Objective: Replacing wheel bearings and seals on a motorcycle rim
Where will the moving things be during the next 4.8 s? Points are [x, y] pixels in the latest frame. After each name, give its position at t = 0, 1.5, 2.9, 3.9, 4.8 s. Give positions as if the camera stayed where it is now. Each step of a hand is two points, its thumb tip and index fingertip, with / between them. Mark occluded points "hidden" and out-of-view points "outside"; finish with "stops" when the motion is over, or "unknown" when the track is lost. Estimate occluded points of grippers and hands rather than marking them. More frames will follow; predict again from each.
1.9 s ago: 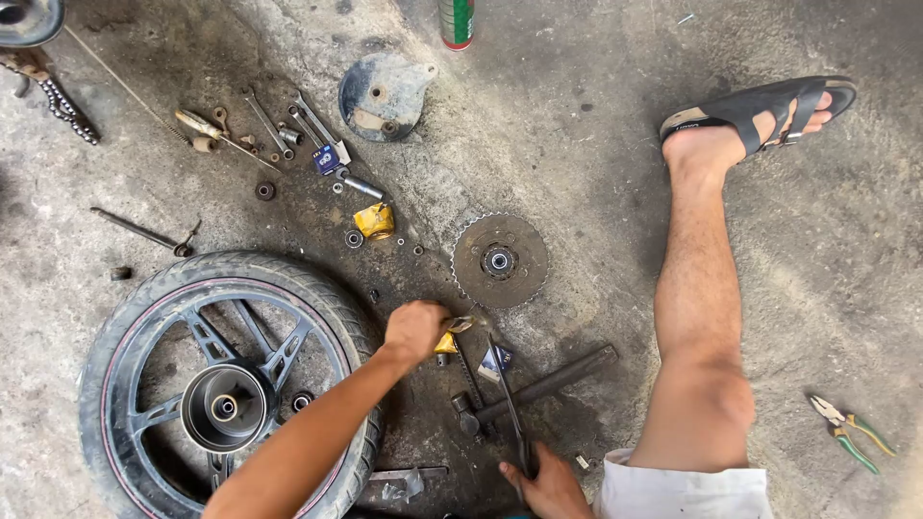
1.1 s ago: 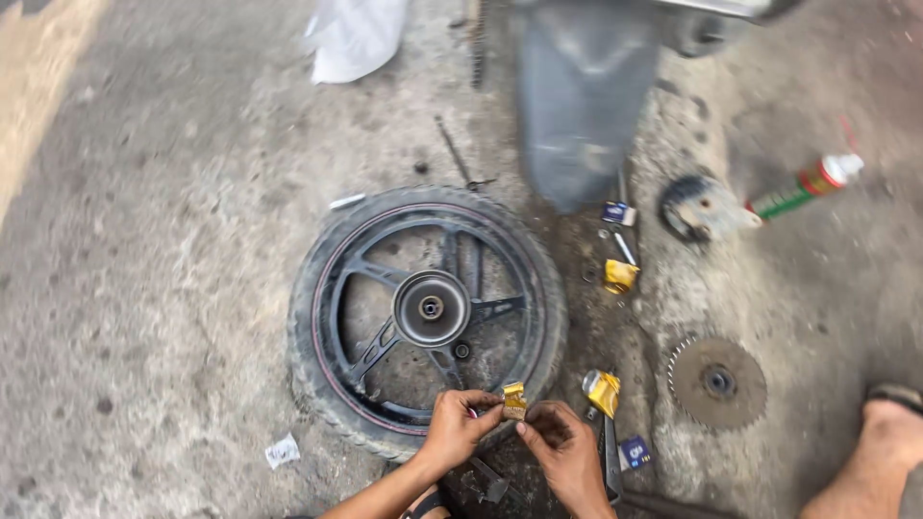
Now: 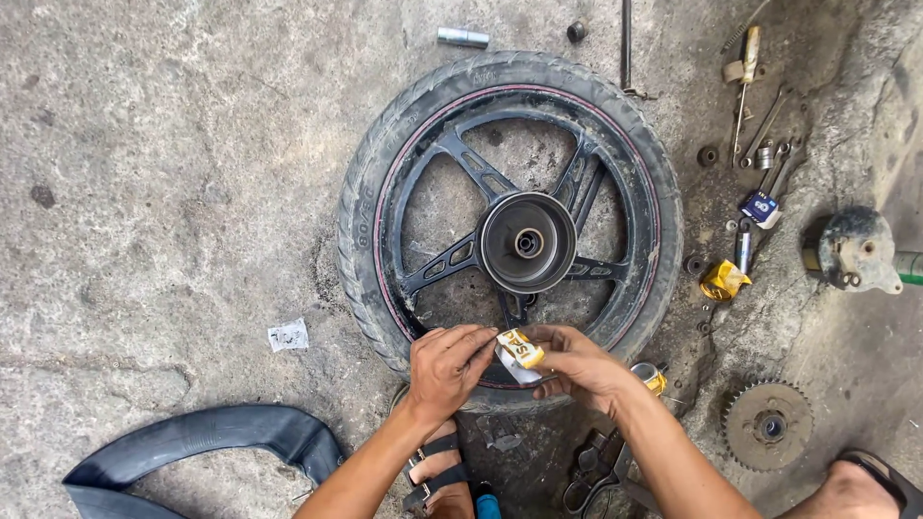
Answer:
yellow and silver strip cut from a can: [519, 355] [530, 229] [527, 231] [542, 249] [577, 384]
large dark metal scissors: [611, 483] [611, 483] [611, 483] [611, 483] [617, 460]
left hand: [493, 339]/[495, 334] [518, 228]/[513, 228] [508, 235]/[502, 241] [527, 263]/[523, 269] [574, 404]/[578, 394]
right hand: [526, 355]/[519, 340] [541, 238]/[541, 224] [554, 243]/[538, 237] [579, 258]/[557, 253] [586, 516]/[604, 498]

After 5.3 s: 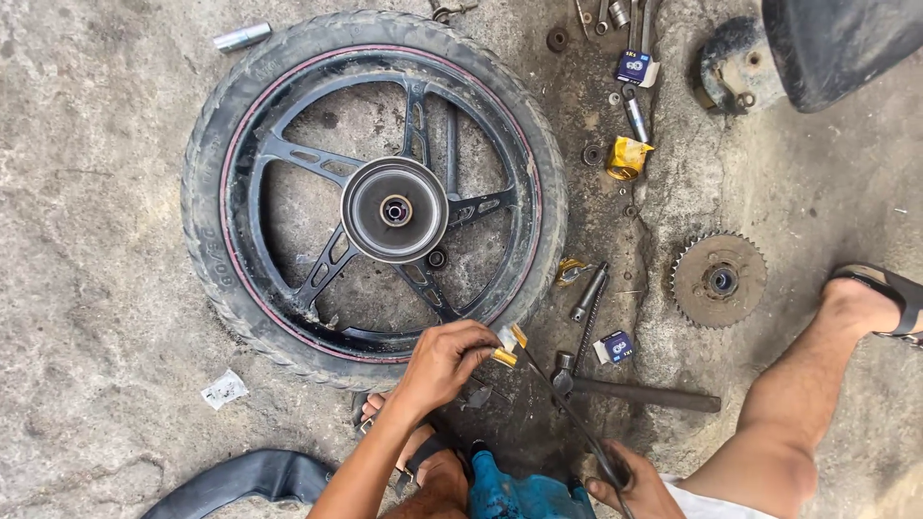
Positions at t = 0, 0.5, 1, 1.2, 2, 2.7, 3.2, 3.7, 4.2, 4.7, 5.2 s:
yellow and silver strip cut from a can: [508, 345] [560, 395] [578, 401] [569, 385] [566, 343] [565, 338] [551, 334] [475, 292] [376, 200] [375, 197] [384, 202]
large dark metal scissors: [577, 421] [570, 438] [581, 440] [573, 438] [540, 409] stops
left hand: [492, 355]/[498, 346] [535, 387]/[547, 386] [558, 390]/[573, 387] [555, 372]/[563, 370] [521, 369]/[538, 350] [557, 363]/[540, 339] [533, 336]/[530, 316] [456, 303]/[450, 288] [369, 212]/[362, 190] [372, 204]/[367, 183] [374, 203]/[373, 193]
right hand: [591, 484]/[593, 464] [572, 479]/[569, 474] [583, 489]/[573, 475] [568, 478]/[565, 477] [578, 352]/[596, 341] [580, 351]/[589, 348] [561, 354]/[578, 334] [486, 299]/[489, 282] [393, 213]/[392, 208] [383, 211]/[384, 201] [412, 215]/[401, 188]

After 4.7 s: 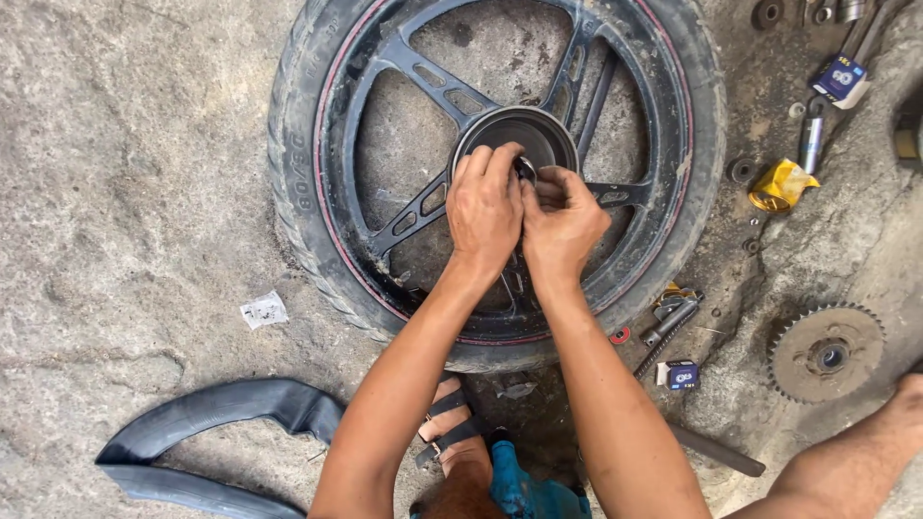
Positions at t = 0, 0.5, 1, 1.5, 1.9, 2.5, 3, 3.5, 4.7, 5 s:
yellow and silver strip cut from a can: [524, 169] [526, 174] [522, 174] [517, 173] [520, 178] [519, 187] [520, 187] [516, 183] [519, 177] [518, 174]
red-sealed wheel bearing: [620, 334] [620, 334] [620, 334] [620, 334] [620, 334] [619, 348] [639, 360] [520, 230] [517, 185] [516, 183]
left hand: [515, 174]/[521, 150] [514, 171]/[518, 159] [510, 174]/[512, 162] [509, 183]/[513, 145] [499, 187]/[510, 180] [496, 182]/[488, 190] [501, 182]/[498, 189] [499, 177]/[491, 188] [496, 175]/[494, 178] [497, 176]/[494, 179]
right hand: [527, 188]/[535, 178] [562, 206]/[564, 170] [535, 180]/[541, 172] [533, 179]/[538, 167] [543, 191]/[556, 168] [612, 358]/[623, 343] [622, 366]/[648, 353] [509, 252]/[532, 217] [508, 210]/[513, 197] [509, 205]/[516, 187]

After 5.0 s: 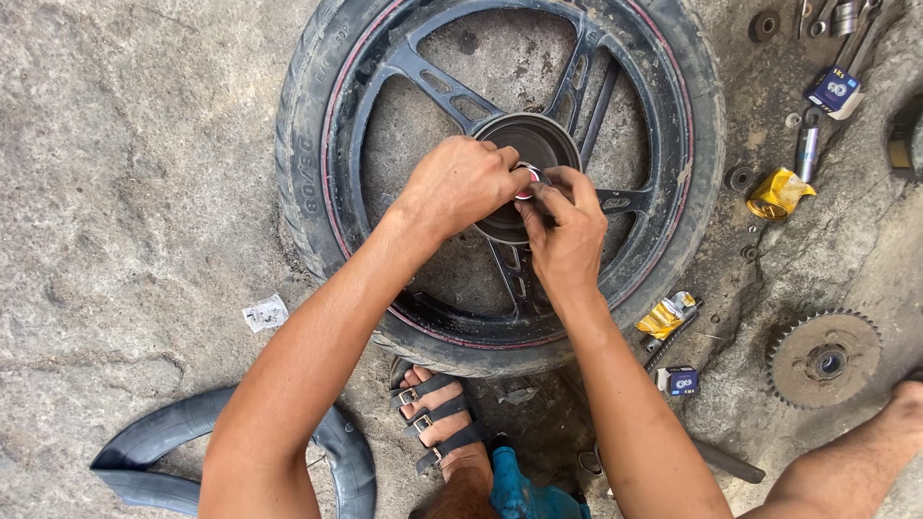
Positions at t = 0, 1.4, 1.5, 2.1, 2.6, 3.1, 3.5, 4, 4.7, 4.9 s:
left hand: [509, 174]/[505, 177] [509, 189]/[513, 182] [509, 189]/[512, 183] [508, 196]/[516, 160] [501, 189]/[519, 164] [500, 193]/[510, 161] [499, 193]/[510, 161] [497, 191]/[507, 157] [494, 198]/[504, 172] [515, 183]/[500, 170]
right hand: [520, 203]/[528, 185] [551, 181]/[555, 177] [544, 178]/[548, 184] [546, 180]/[546, 163] [531, 184]/[533, 179] [535, 194]/[528, 170] [543, 220]/[521, 170] [545, 220]/[520, 172] [531, 242]/[525, 210] [556, 205]/[562, 193]

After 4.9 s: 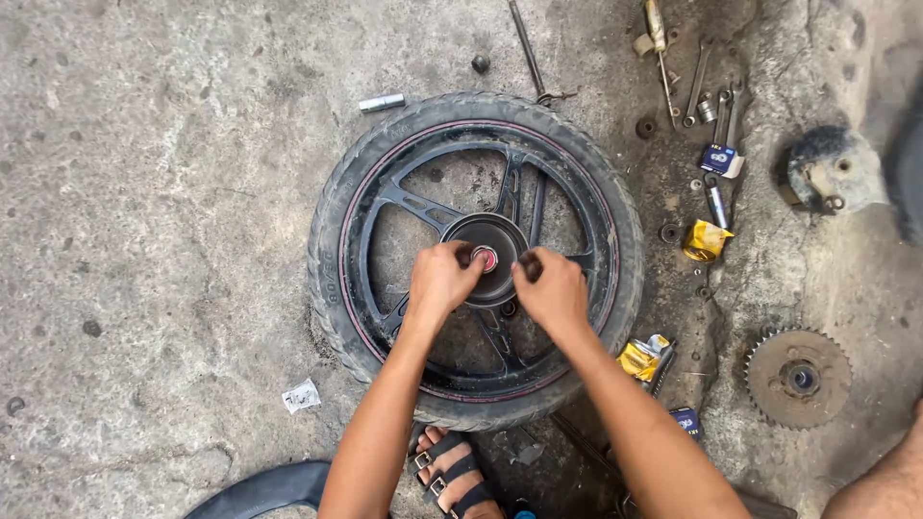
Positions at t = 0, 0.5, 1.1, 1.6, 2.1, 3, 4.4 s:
yellow and silver strip cut from a can: hidden hidden hidden hidden [454, 230] [566, 403] hidden
red-sealed wheel bearing: [485, 259] [480, 255] [484, 245] [484, 240] [472, 254] [686, 398] hidden
left hand: [479, 259]/[469, 254] [463, 241]/[461, 237] [467, 243]/[462, 236] [467, 238]/[462, 231] [440, 239]/[434, 242] [566, 407]/[562, 396] unknown
right hand: [515, 271]/[520, 263] [497, 257]/[498, 251] [489, 249]/[498, 251] [492, 244]/[497, 243] [495, 266]/[490, 246] [675, 405]/[687, 387] [694, 331]/[701, 315]

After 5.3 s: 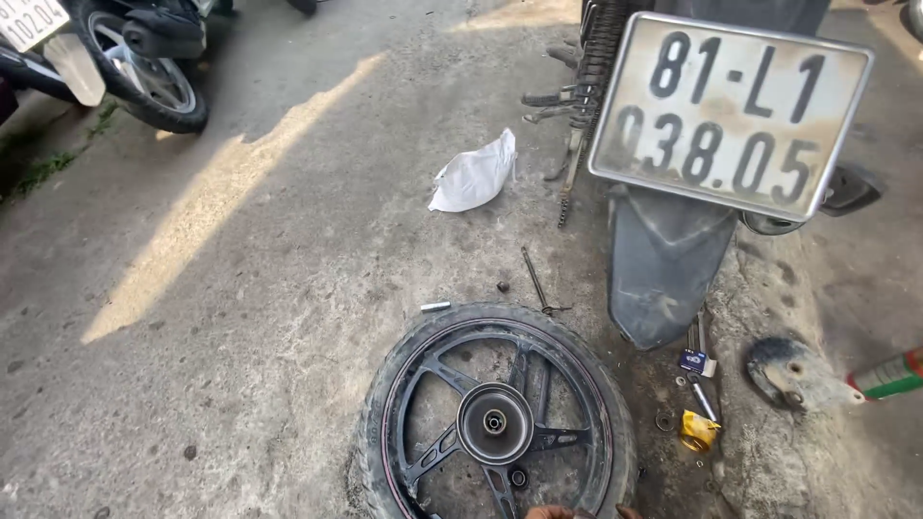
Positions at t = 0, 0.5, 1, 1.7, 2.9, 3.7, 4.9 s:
yellow and silver strip cut from a can: hidden [579, 470] [581, 477] [570, 453] [576, 457] [565, 445] [574, 465]
left hand: [564, 494]/[564, 496] [570, 485]/[566, 464] [571, 500]/[574, 462] [550, 458]/[543, 439] [560, 474]/[552, 456] [546, 451]/[545, 441] [550, 459]/[544, 456]

